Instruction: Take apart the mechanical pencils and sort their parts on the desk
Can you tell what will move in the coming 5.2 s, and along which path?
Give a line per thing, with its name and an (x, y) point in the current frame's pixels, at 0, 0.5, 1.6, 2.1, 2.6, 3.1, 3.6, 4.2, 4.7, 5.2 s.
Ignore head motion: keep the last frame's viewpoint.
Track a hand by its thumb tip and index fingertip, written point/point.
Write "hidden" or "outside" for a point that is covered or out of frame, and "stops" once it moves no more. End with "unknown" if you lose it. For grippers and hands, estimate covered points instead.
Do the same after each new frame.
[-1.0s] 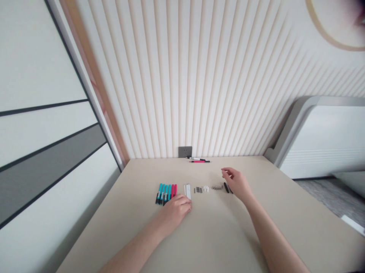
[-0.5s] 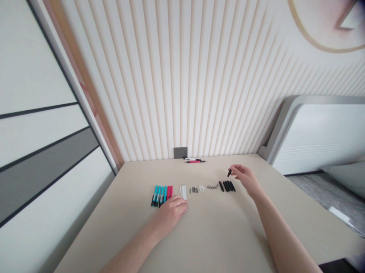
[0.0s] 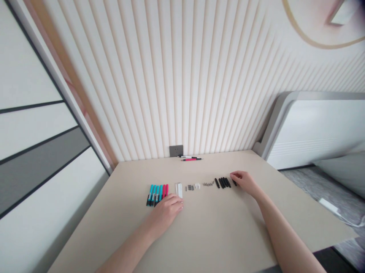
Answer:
pink mechanical pencil barrel: (190, 160) (190, 160) (190, 160) (190, 160) (185, 165) (173, 195) stops
black pencil grip section: (199, 159) (199, 159) (199, 159) (198, 161) (197, 166) (189, 191) stops
left hand: (182, 208)/(187, 208) (182, 209)/(186, 208) (183, 211)/(186, 210) (183, 210)/(187, 211) (179, 205)/(183, 195) (170, 197)/(171, 195) stops
right hand: (231, 176)/(231, 178) (230, 181)/(228, 178) (204, 162)/(201, 160) (203, 162)/(201, 161) (202, 167)/(200, 168) (195, 190)/(193, 192) (196, 188)/(194, 195) (196, 188)/(198, 200) (196, 191)/(193, 192) (196, 190)/(195, 189)

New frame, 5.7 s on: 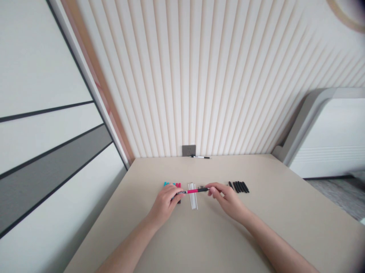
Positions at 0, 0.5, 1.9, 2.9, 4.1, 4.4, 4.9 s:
small silver pencil tip: (209, 189) (215, 183) (223, 184) (223, 185) hidden hidden hidden
right hand: (211, 189)/(207, 192) (218, 182)/(214, 180) (225, 182)/(221, 184) (225, 183)/(221, 184) (210, 193)/(213, 203) (209, 194)/(212, 202) (209, 195)/(206, 191)

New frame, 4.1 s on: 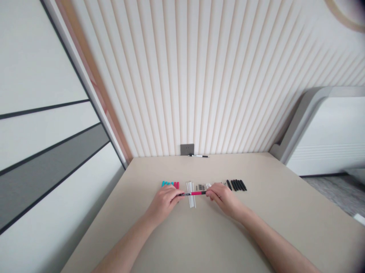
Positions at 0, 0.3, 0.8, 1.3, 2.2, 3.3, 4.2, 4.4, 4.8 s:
pink mechanical pencil barrel: (190, 194) (190, 194) (188, 191) (188, 191) (188, 191) (188, 192) (186, 188) (190, 194) (190, 203)
black pencil grip section: (205, 193) (205, 193) (205, 191) (205, 191) (205, 191) (214, 197) (220, 200) stops
thin white lead tube: hidden hidden hidden hidden hidden (201, 194) (206, 200) (205, 200) (203, 203)
left hand: (183, 197)/(184, 195) (182, 198)/(184, 196) (180, 193)/(182, 193) (179, 194)/(183, 190) (179, 194)/(183, 189) (178, 192)/(182, 187) (177, 190)/(180, 187) (182, 197)/(184, 194) (187, 204)/(187, 203)
right hand: (208, 192)/(211, 201) (207, 193)/(210, 200) (207, 194)/(204, 190) (208, 193)/(205, 192) (207, 195)/(204, 194) (207, 195)/(204, 198) (212, 200)/(211, 199) (205, 201)/(200, 192) (200, 210)/(195, 211)

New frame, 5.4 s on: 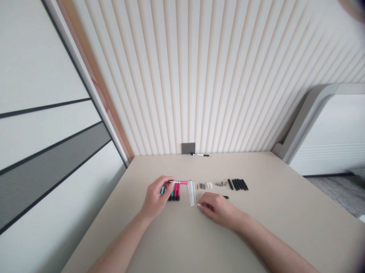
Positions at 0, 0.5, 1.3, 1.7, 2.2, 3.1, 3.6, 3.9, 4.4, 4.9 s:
pink mechanical pencil barrel: (178, 183) (156, 179) (155, 181) (157, 176) (191, 188) (190, 188) (189, 190) (189, 190) (188, 186) (189, 187)
thin white lead tube: (201, 206) (202, 200) (201, 198) (202, 195) (199, 201) stops
left hand: (172, 185)/(174, 182) (153, 182)/(154, 183) (153, 187)/(153, 186) (156, 181)/(157, 179) (186, 196)/(192, 190) (191, 200)/(193, 203) (193, 207)/(194, 201) (193, 204)/(194, 204) (190, 199)/(192, 200) (191, 200)/(193, 202)
right hand: (202, 208)/(200, 210) (205, 202)/(200, 201) (204, 200)/(200, 200) (204, 197)/(201, 196) (199, 202)/(195, 202) (199, 202)/(195, 200) (200, 201)/(196, 202) (200, 202)/(196, 203) (201, 201)/(198, 198) (201, 202)/(198, 200)

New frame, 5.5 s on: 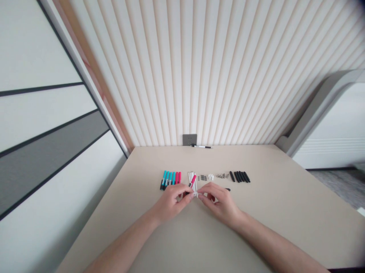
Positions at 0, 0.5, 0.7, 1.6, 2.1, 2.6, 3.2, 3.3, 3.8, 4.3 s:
pink mechanical pencil barrel: (192, 183) (194, 186) (194, 188) (196, 187) (194, 194) (191, 190) (176, 167) (176, 167) (176, 168) (180, 168)
thin white lead tube: (198, 194) (197, 199) (197, 200) (207, 189) (207, 189) (207, 189) hidden hidden hidden hidden
small white pencil insert: hidden hidden hidden (208, 181) (199, 197) (206, 186) (201, 185) stops
left hand: (193, 195)/(194, 198) (191, 201)/(194, 202) (192, 202)/(194, 204) (188, 191)/(192, 182) (191, 193)/(196, 192) (191, 190)/(194, 189) (179, 173)/(180, 173) (179, 173)/(180, 173) (178, 173)/(182, 173) (180, 174)/(184, 175)
right hand: (201, 197)/(197, 195) (201, 204)/(196, 201) (201, 204)/(195, 202) (212, 185)/(207, 185) (205, 199)/(201, 198) (212, 189)/(208, 188) (207, 188)/(203, 188) (206, 188)/(203, 189) (206, 188)/(202, 191) (206, 186)/(203, 188)

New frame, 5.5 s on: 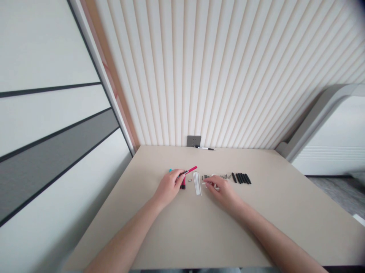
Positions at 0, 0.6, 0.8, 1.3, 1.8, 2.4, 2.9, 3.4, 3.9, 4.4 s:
pink mechanical pencil barrel: (189, 171) (179, 165) (178, 164) (177, 164) (183, 170) (185, 173) (187, 174) stops
left hand: (185, 175)/(187, 175) (180, 168)/(180, 168) (180, 168)/(180, 169) (180, 169)/(179, 172) (188, 174)/(186, 173) (191, 176)/(187, 174) stops
right hand: (208, 184)/(204, 184) (208, 183)/(204, 184) (209, 185)/(206, 186) (190, 180)/(190, 184) (197, 180)/(195, 179) (198, 179)/(197, 178) (197, 181)/(197, 180) (206, 177)/(204, 177) (210, 185)/(207, 186) (209, 183)/(207, 186)

